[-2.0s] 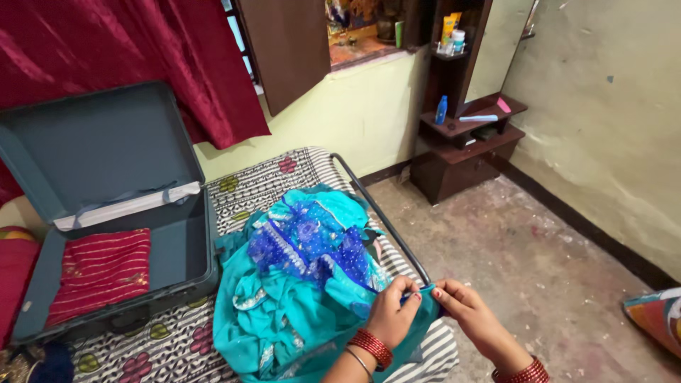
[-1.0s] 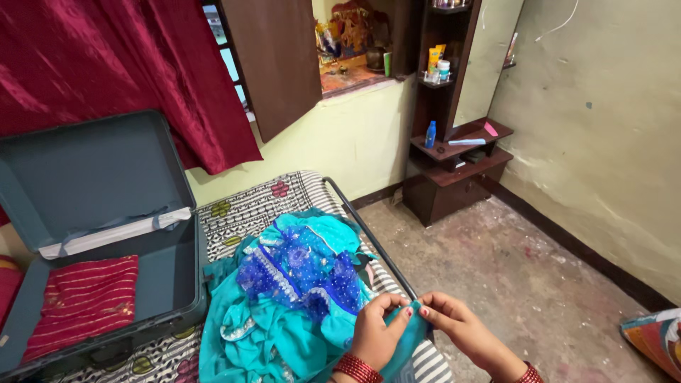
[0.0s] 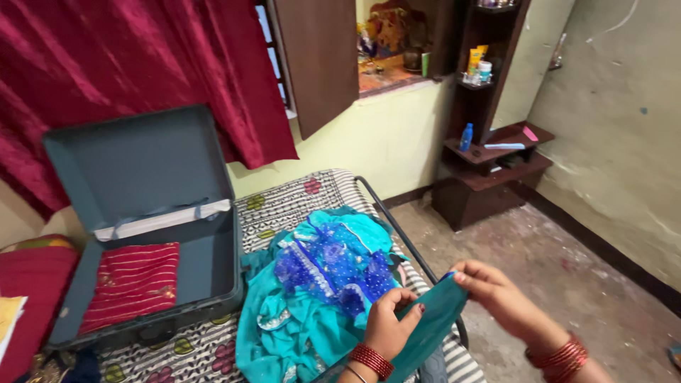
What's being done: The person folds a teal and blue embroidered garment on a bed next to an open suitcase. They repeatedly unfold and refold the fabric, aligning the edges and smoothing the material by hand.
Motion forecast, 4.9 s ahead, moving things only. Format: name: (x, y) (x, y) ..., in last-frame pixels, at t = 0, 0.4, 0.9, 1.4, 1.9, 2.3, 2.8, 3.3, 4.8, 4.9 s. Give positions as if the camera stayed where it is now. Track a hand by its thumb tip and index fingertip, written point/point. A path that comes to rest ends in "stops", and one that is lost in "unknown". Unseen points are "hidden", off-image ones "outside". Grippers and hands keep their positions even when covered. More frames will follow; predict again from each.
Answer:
teal and blue embroidered saree: (330, 298) (335, 300) (325, 294) (357, 292) (342, 288) (343, 277) (377, 264) (353, 278) (398, 288) (389, 285)
left hand: (422, 307)/(416, 303) (393, 311)/(388, 307) (382, 336)/(379, 329) (438, 328)/(438, 320) (415, 272)/(417, 259) (414, 266)/(415, 262) (319, 248)/(317, 248) (413, 300)/(408, 293) (335, 268)/(333, 255) (314, 249)/(319, 246)
right hand: (461, 277)/(450, 278) (474, 225)/(465, 231) (453, 178)/(447, 184) (547, 110)/(534, 121) (472, 207)/(462, 214) (503, 175)/(490, 181) (513, 119)/(495, 127) (506, 132)/(491, 139) (536, 180)/(528, 186) (519, 196)/(513, 202)

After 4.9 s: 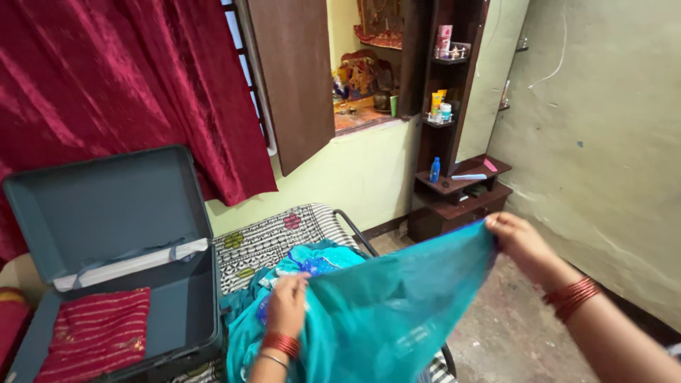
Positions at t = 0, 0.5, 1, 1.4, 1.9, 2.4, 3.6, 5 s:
teal and blue embroidered saree: (378, 314) (308, 277) (309, 302) (320, 300) (334, 303) (338, 301) (326, 334) (320, 347)
left hand: (302, 282)/(306, 280) (185, 192)/(200, 184) (230, 281)/(231, 282) (239, 279)/(244, 275) (255, 290)/(255, 286) (251, 279)/(253, 275) (319, 307)/(318, 308) (377, 382)/(377, 374)
right hand: (489, 219)/(485, 225) (433, 206)/(426, 212) (396, 224)/(392, 229) (406, 216)/(403, 224) (425, 203)/(420, 206) (443, 202)/(434, 207) (404, 280)/(400, 281) (427, 321)/(419, 313)

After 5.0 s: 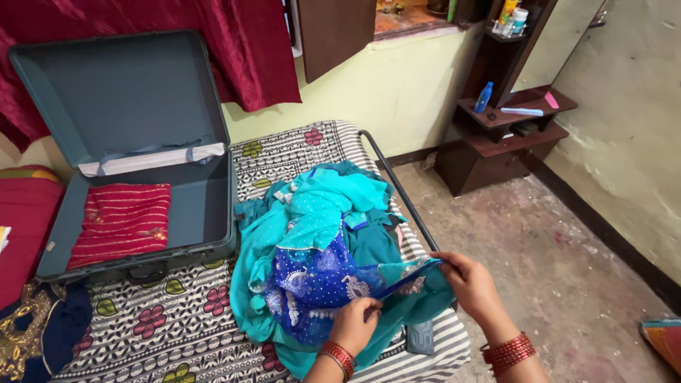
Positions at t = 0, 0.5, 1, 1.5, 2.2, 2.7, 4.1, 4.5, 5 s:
teal and blue embroidered saree: (325, 271) (336, 266) (343, 263) (344, 262) (352, 254) (361, 255) (301, 206) (311, 204) (287, 192)
left hand: (377, 312)/(378, 305) (402, 310)/(399, 304) (362, 318)/(358, 312) (386, 295)/(385, 285) (396, 288)/(394, 279) (363, 284)/(359, 278) (101, 77)/(87, 79) (166, 117)/(159, 112) (150, 132)/(141, 129)
right hand: (442, 266)/(434, 256) (462, 240)/(453, 230) (500, 198)/(489, 187) (544, 192)/(528, 182) (573, 199)/(553, 189) (555, 199)/(544, 191) (467, 66)/(463, 59) (452, 85)/(447, 75) (408, 94)/(408, 83)

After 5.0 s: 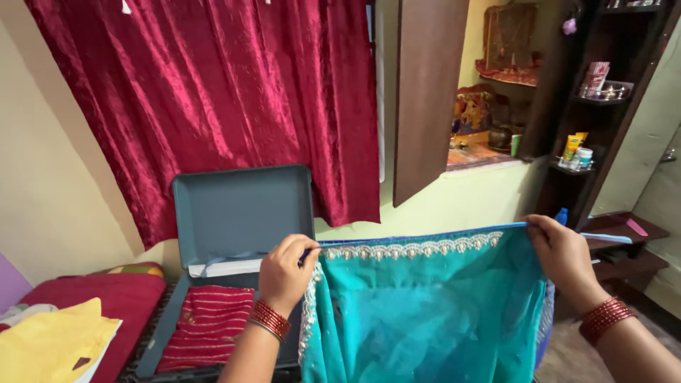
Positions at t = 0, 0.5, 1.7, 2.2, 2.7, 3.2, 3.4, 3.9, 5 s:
teal and blue embroidered saree: (420, 314) (401, 330) (455, 341) (446, 343) (458, 348) (445, 356) (451, 352) (473, 330) (467, 336)
left hand: (317, 250)/(312, 247) (313, 288)/(306, 286) (359, 290)/(364, 288) (391, 283)/(387, 282) (452, 306)/(448, 303) (457, 317)/(454, 312) (441, 320)/(441, 312) (424, 327)/(421, 321) (427, 349)/(426, 338)
right hand: (530, 230)/(527, 220) (503, 238)/(499, 230) (544, 273)/(535, 270) (493, 301)/(487, 293) (465, 316)/(465, 307) (465, 315)/(461, 304) (469, 304)/(465, 295) (516, 237)/(510, 226) (528, 234)/(521, 222)

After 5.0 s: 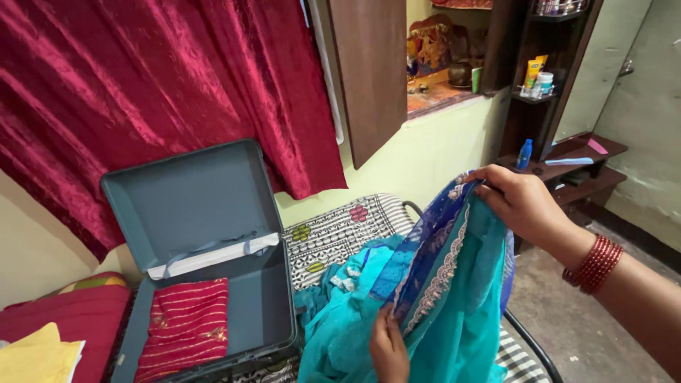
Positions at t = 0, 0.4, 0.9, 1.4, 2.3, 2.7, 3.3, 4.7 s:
teal and blue embroidered saree: (426, 303) (431, 303) (427, 311) (426, 314) (422, 326) (418, 325) (406, 323) (413, 305)
left hand: (392, 317)/(390, 306) (402, 302)/(396, 293) (364, 294)/(361, 294) (342, 308)/(338, 304) (333, 309)/(330, 308) (325, 299)/(321, 300) (316, 286)/(311, 279) (320, 271)/(319, 266)
right hand: (476, 190)/(469, 177) (484, 196)/(475, 182) (505, 196)/(501, 182) (489, 199)/(486, 187) (489, 212)/(487, 202) (488, 219)/(487, 208) (490, 231)/(488, 220) (507, 255)/(503, 248)

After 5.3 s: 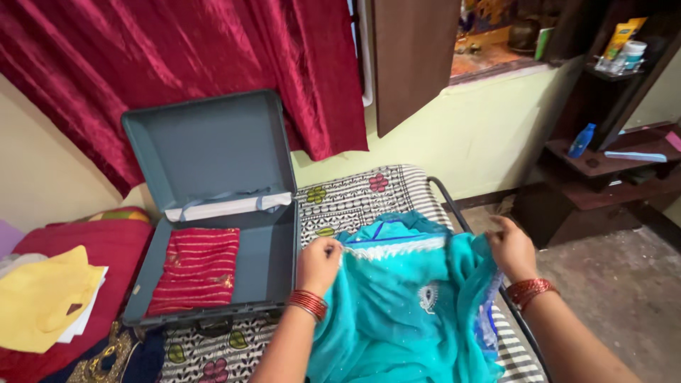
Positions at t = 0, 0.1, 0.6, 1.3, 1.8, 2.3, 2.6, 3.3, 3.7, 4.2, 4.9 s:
teal and blue embroidered saree: (402, 309) (403, 310) (399, 305) (390, 307) (390, 306) (389, 309) (382, 311) (387, 313) (394, 318) stops
left hand: (340, 248)/(338, 248) (350, 260)/(350, 261) (387, 303)/(385, 304) (392, 318)/(389, 318) (391, 330)/(387, 328) (395, 338)/(394, 325) (397, 346)/(397, 330) (390, 324)/(386, 312) (393, 316)/(391, 311) (380, 323)/(381, 317) (390, 340)/(387, 335)
right hand: (488, 235)/(493, 220) (486, 245)/(490, 234) (474, 308)/(475, 303) (413, 328)/(417, 309) (393, 333)/(393, 323) (410, 331)/(409, 322) (433, 317)/(431, 309) (480, 300)/(475, 288) (487, 302)/(480, 292) (515, 287)/(504, 278) (526, 281)/(517, 271)

